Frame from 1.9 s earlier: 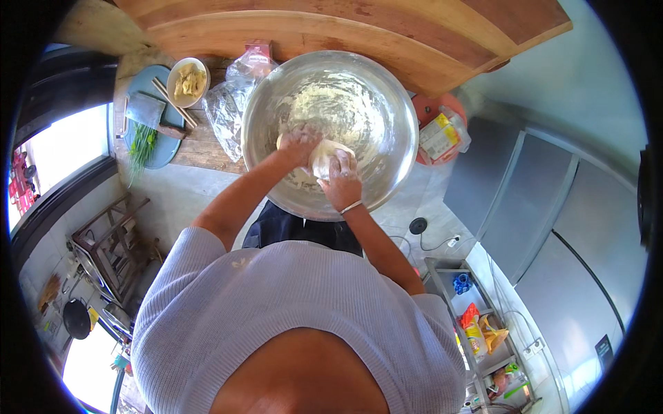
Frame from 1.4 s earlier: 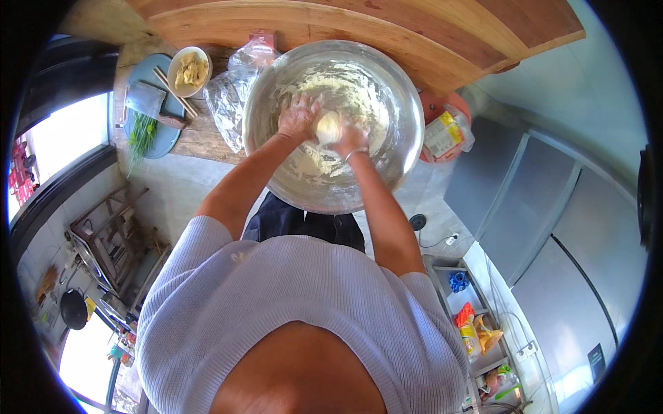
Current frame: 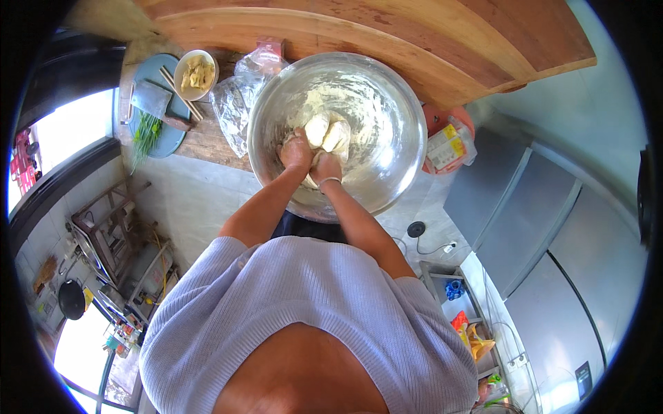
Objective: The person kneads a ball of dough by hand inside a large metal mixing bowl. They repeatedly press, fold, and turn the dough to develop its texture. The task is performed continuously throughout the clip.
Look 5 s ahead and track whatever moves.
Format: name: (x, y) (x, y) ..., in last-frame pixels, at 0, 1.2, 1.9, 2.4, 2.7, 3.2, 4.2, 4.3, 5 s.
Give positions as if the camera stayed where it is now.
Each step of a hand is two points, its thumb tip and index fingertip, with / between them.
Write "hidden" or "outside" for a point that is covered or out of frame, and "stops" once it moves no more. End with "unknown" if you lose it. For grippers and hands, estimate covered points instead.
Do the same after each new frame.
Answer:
ball of pale dough: (325, 139) (320, 161) (311, 151) (321, 143) (329, 123) (325, 126) (327, 136) (323, 136) (324, 162)
left hand: (312, 146)/(298, 134) (311, 166)/(322, 140) (306, 153)/(315, 116) (315, 145)/(318, 124) (325, 130)/(323, 105) (320, 132)/(323, 106) (315, 139)/(321, 115) (315, 137)/(320, 114) (313, 159)/(318, 146)
right hand: (312, 163)/(317, 162) (327, 165)/(334, 139) (316, 164)/(323, 132) (329, 148)/(335, 126) (335, 129)/(341, 106) (328, 136)/(341, 109) (344, 135)/(341, 120) (345, 133)/(341, 118) (324, 177)/(327, 165)

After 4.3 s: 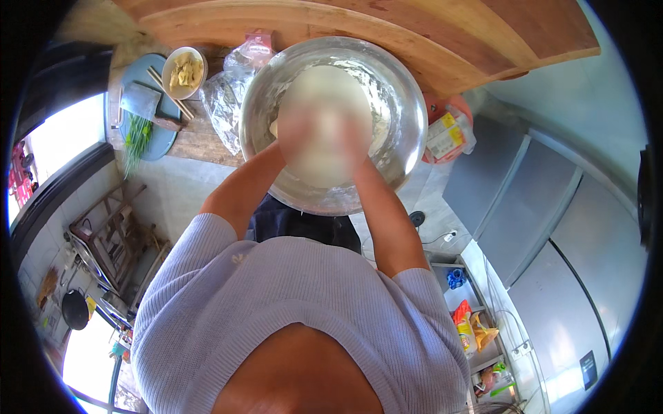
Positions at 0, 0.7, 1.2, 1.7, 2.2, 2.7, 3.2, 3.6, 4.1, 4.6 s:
ball of pale dough: (324, 128) (326, 154) (331, 119) (325, 111) (318, 129) (325, 108) (327, 89) (368, 104) (328, 149) (375, 118)
left hand: (316, 130)/(321, 105) (314, 152)/(319, 138) (312, 109)/(309, 86) (269, 122)/(255, 120) (270, 120)/(255, 118) (270, 117)/(255, 115) (271, 117)/(253, 114) (277, 117)/(262, 111) (274, 114)/(258, 108) (273, 115)/(257, 107)
right hand: (346, 125)/(343, 109) (326, 170)/(329, 157) (331, 132)/(330, 98) (332, 115)/(339, 76) (325, 150)/(326, 144) (336, 112)/(340, 94) (332, 103)/(335, 70) (362, 96)/(399, 82) (327, 158)/(319, 152) (356, 175)/(356, 164)

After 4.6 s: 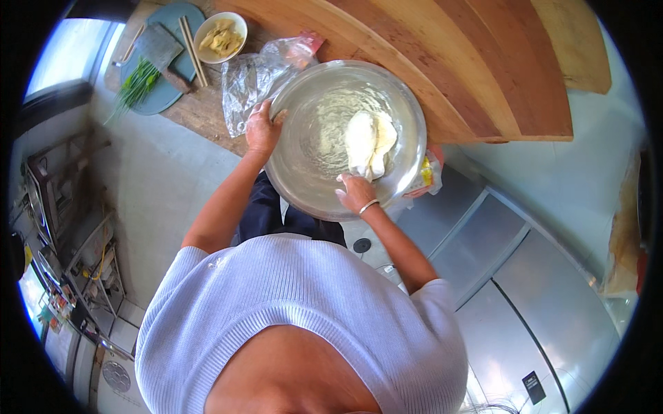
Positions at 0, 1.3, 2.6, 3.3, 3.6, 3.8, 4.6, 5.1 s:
ball of pale dough: (369, 143) (352, 137) (359, 139) (352, 158) (336, 157) (340, 145) (351, 123) (360, 126)
left hand: (284, 113)/(270, 100) (347, 132)/(338, 137) (371, 117)/(375, 98) (332, 165)/(361, 142) (321, 170)/(349, 149) (328, 159)/(349, 135) (340, 124)/(352, 98) (347, 113)/(354, 94)
right hand: (339, 189)/(341, 178) (348, 138)/(352, 139) (333, 154)/(338, 157) (328, 180)/(339, 165) (372, 150)/(384, 148) (352, 124)/(358, 114) (352, 126)/(351, 125) (355, 129)/(358, 133)

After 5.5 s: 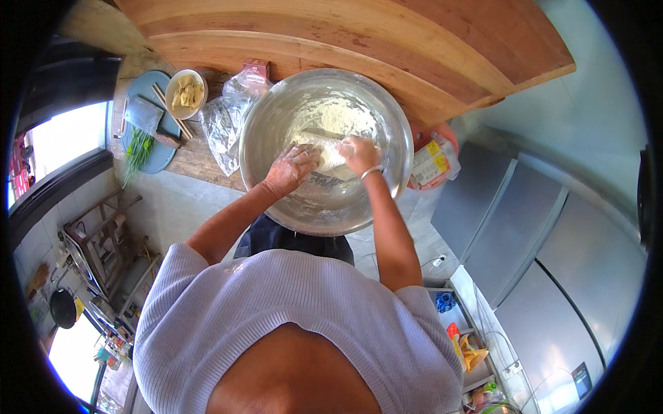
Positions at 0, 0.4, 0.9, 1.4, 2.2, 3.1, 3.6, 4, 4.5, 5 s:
ball of pale dough: (324, 152) (333, 155) (337, 134) (319, 168) (325, 132) (336, 140) (339, 137) (338, 140) (333, 155) (336, 146)
left hand: (308, 172)/(318, 159) (319, 150)/(334, 131) (323, 139)/(337, 114) (306, 169)/(320, 149) (317, 135)/(316, 132) (337, 127)/(326, 108) (323, 158)/(310, 144) (328, 139)/(308, 118) (326, 163)/(335, 135) (336, 137)/(347, 117)
right hand: (341, 146)/(350, 138) (340, 161)/(350, 140) (350, 144)/(355, 125) (321, 197)/(322, 176) (340, 155)/(351, 127) (329, 128)/(338, 135) (322, 162)/(324, 164) (320, 181)/(322, 167) (334, 170)/(351, 151) (351, 136)/(355, 127)

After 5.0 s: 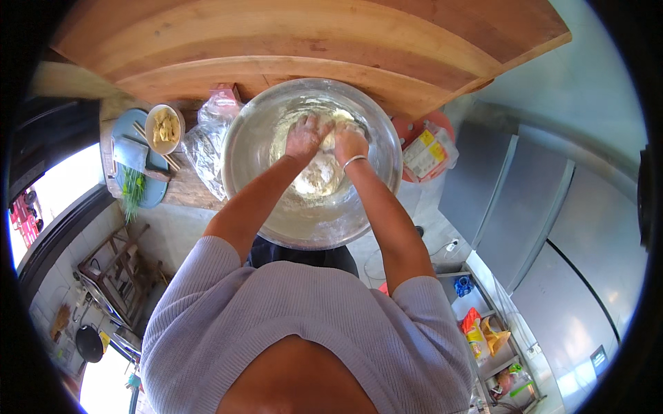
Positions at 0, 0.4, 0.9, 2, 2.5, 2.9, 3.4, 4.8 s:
ball of pale dough: (324, 153) (322, 158) (321, 159) (320, 173) (318, 157) (322, 144) (314, 185) (322, 142)
left hand: (323, 143)/(331, 122) (317, 162)/(334, 128) (312, 171)/(318, 133) (303, 202)/(309, 189) (307, 176)/(313, 134) (320, 138)/(322, 121) (299, 203)/(315, 161) (302, 147)/(299, 143)
right hand: (338, 140)/(342, 130) (340, 161)/(342, 141) (324, 175)/(324, 174) (334, 185)/(342, 165) (323, 175)/(331, 145) (330, 145)/(338, 129) (321, 215)/(322, 201) (325, 148)/(328, 143)

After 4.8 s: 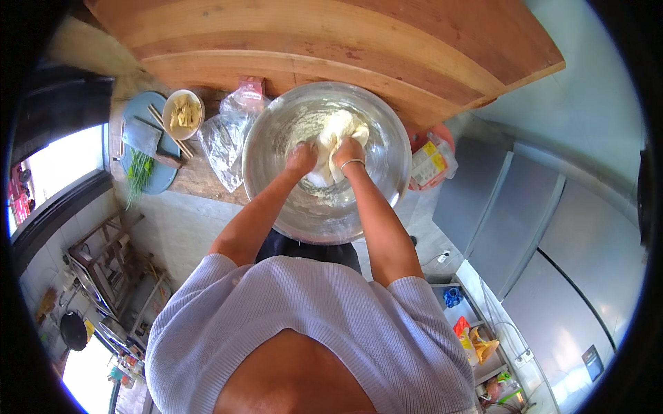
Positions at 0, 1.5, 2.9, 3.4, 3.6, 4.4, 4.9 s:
ball of pale dough: (334, 145) (332, 142) (328, 152) (323, 146) (324, 159) (328, 139) (329, 163)
left hand: (315, 148)/(311, 144) (335, 128)/(319, 111) (322, 148)/(334, 123) (321, 157)/(336, 120) (313, 173)/(324, 133) (323, 144)/(328, 111) (308, 169)/(322, 149)
right hand: (336, 151)/(339, 146) (336, 134)/(342, 135) (344, 145)/(346, 129) (346, 139)/(349, 128) (325, 183)/(334, 162) (341, 137)/(346, 119) (326, 184)/(326, 178)

